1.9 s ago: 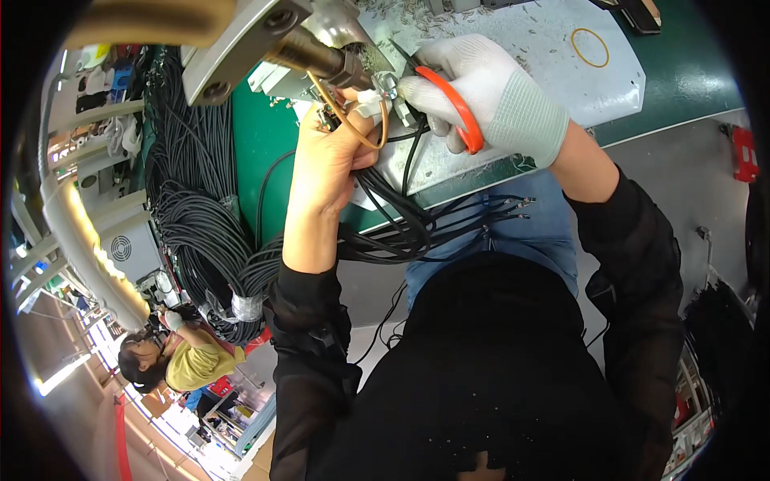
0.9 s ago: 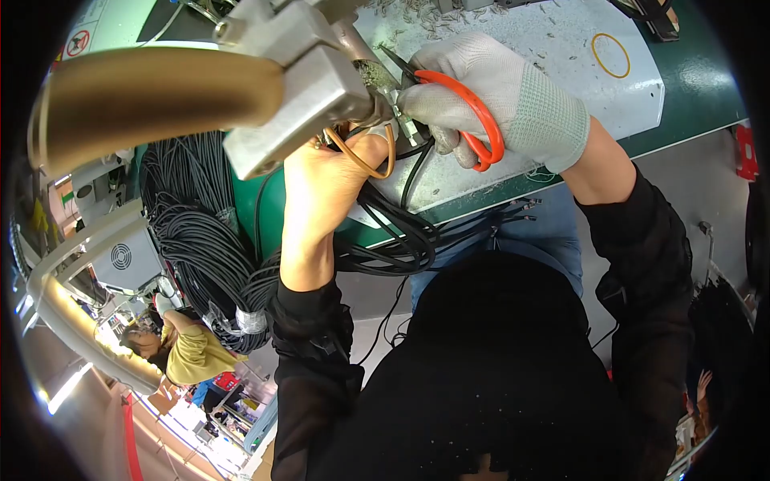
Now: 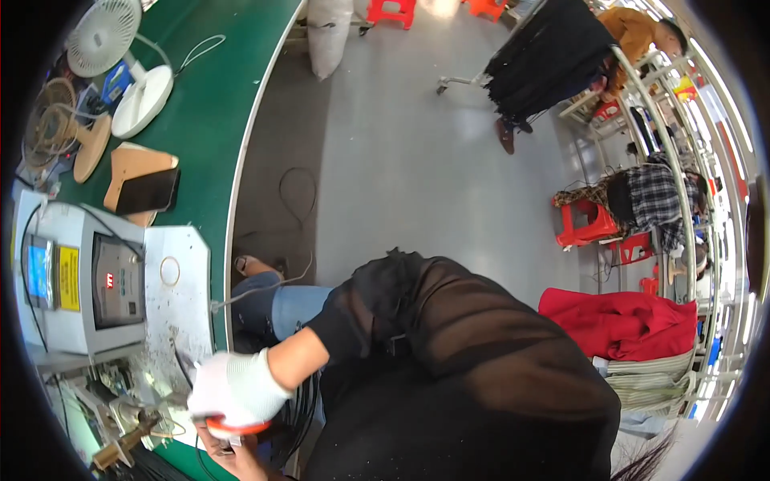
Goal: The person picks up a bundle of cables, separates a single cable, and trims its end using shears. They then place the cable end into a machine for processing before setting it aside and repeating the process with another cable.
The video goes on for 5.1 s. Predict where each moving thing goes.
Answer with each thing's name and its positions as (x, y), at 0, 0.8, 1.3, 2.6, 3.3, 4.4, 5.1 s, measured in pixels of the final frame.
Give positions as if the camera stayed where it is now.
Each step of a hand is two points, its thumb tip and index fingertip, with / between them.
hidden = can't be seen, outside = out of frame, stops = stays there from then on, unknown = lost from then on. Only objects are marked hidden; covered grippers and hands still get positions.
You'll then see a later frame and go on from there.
orange-handled shears: (231, 427) (235, 429) (247, 424) (253, 408) (171, 369) (175, 364) (211, 364)
bundle of black cables: (295, 415) (242, 466) (231, 461) (230, 445) (235, 430) (229, 427) (242, 447)
left hand: (221, 425)/(195, 408) (233, 440)/(223, 446) (220, 434)/(208, 439) (224, 419)/(219, 423) (176, 401)/(181, 402) (178, 400)/(178, 401) (209, 430)/(210, 423)
right hand: (220, 429)/(220, 412) (215, 420)/(203, 418) (247, 437)/(241, 424) (249, 423)/(248, 413) (175, 390)/(182, 379) (190, 387)/(185, 385) (208, 384)/(210, 374)

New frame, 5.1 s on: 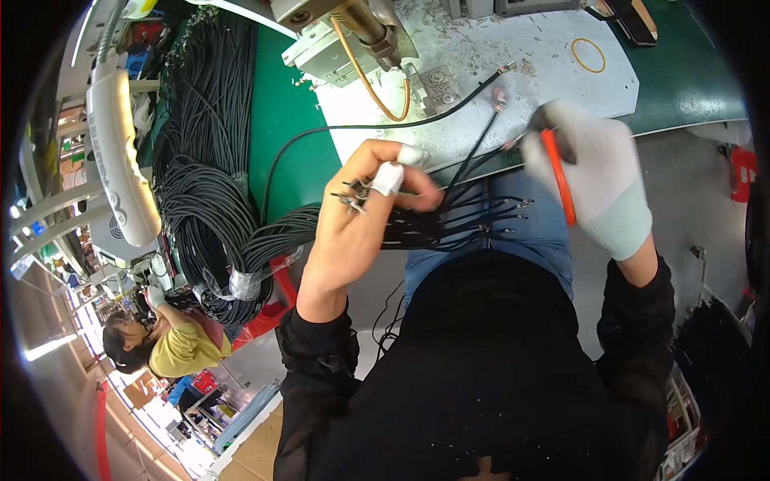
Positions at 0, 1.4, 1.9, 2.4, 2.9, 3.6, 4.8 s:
orange-handled shears: (553, 162) (520, 197) (535, 197) (540, 228) (499, 210) (496, 218) (463, 65)
bundle of black cables: (409, 228) (411, 229) (442, 236) (371, 233) (438, 231) (400, 204) (405, 186)
left hand: (403, 166)/(415, 162) (461, 229)/(455, 197) (431, 241)/(411, 222) (463, 272)/(491, 271) (440, 186)/(428, 167) (438, 166)/(423, 153) (396, 91)/(391, 90)
right hand: (516, 158)/(519, 153) (489, 206)/(491, 214) (505, 205)/(509, 245) (504, 253)/(516, 270) (484, 188)/(494, 162) (472, 218)/(484, 208) (423, 74)/(442, 94)

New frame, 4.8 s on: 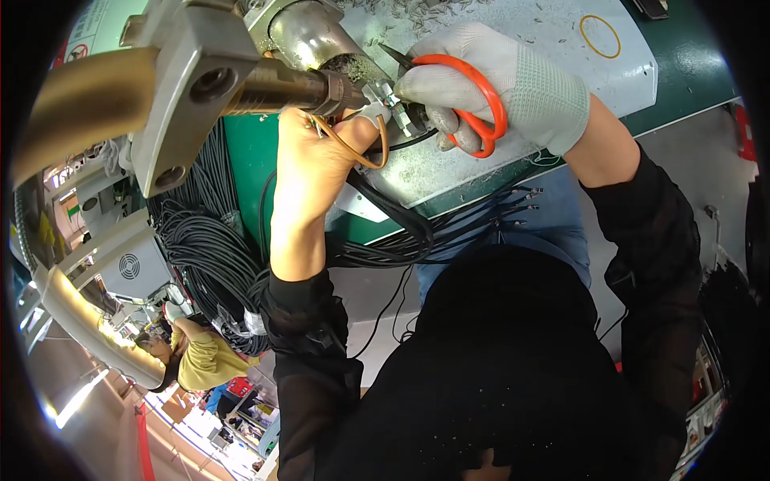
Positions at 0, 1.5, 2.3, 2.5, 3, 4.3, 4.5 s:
orange-handled shears: (451, 75) (466, 262) (527, 233) (529, 233) (532, 280) (498, 243) (509, 237)
bundle of black cables: (399, 226) (356, 273) (409, 272) (416, 275) (370, 284) (446, 278) (435, 276)
left hand: (374, 116)/(368, 113) (463, 267)/(459, 187) (456, 251)/(452, 226) (463, 260)/(465, 240) (464, 315)/(476, 316) (454, 201)/(437, 194) (451, 203)/(437, 193)
right hand: (401, 96)/(430, 112) (459, 261)/(465, 231) (495, 243)/(509, 244) (493, 253)/(501, 262) (493, 308)/(496, 317) (485, 227)/(491, 203) (474, 250)/(486, 238)

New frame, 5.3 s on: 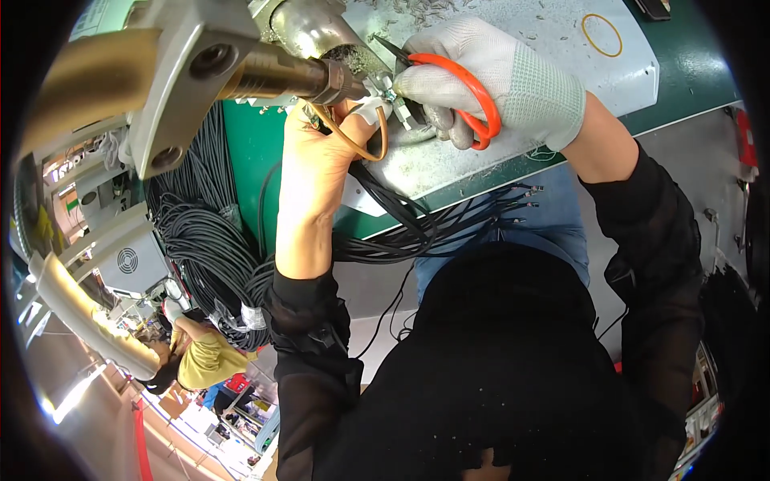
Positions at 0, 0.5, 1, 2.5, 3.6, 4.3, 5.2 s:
orange-handled shears: (448, 72) (440, 74) (442, 71) (551, 267) (509, 269) (513, 268) (490, 258)
bundle of black cables: (399, 222) (402, 221) (401, 221) (427, 318) (407, 292) (411, 278) (433, 282)
black cable with metal connector: (376, 156) (376, 156) (376, 156) (400, 229) (339, 213) stops
left hand: (376, 110)/(368, 105) (373, 111)/(364, 114) (367, 106)/(363, 110) (450, 260)/(471, 257) (435, 235)/(426, 239) (413, 212)/(396, 203) (439, 215)/(421, 211)
right hand: (401, 93)/(415, 100) (404, 100)/(416, 102) (404, 98)/(416, 102) (510, 263)/(513, 275) (478, 281)/(494, 266) (472, 285)/(467, 262) (468, 250)/(477, 226)

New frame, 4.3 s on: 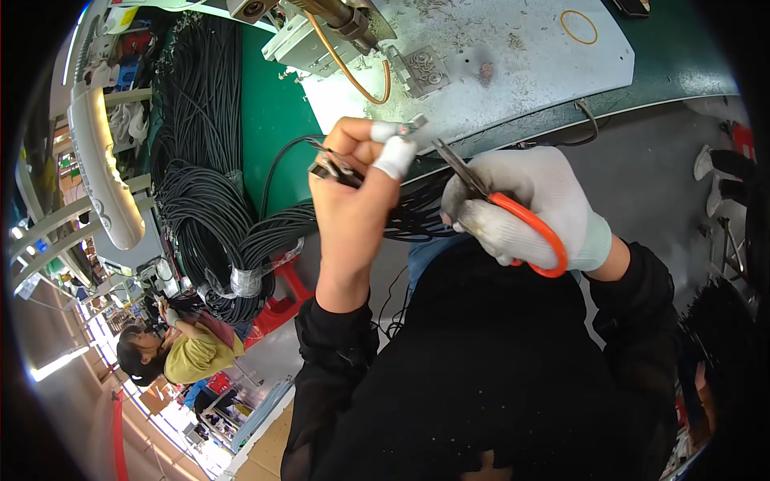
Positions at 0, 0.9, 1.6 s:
orange-handled shears: (505, 207) (483, 198) (470, 72)
bundle of black cables: (407, 216) (428, 220) (398, 195)
left hand: (410, 151)/(396, 143) (434, 155)/(418, 149) (368, 81)/(374, 87)
right hand: (466, 224)/(461, 203) (462, 189)/(470, 168) (439, 85)/(450, 90)

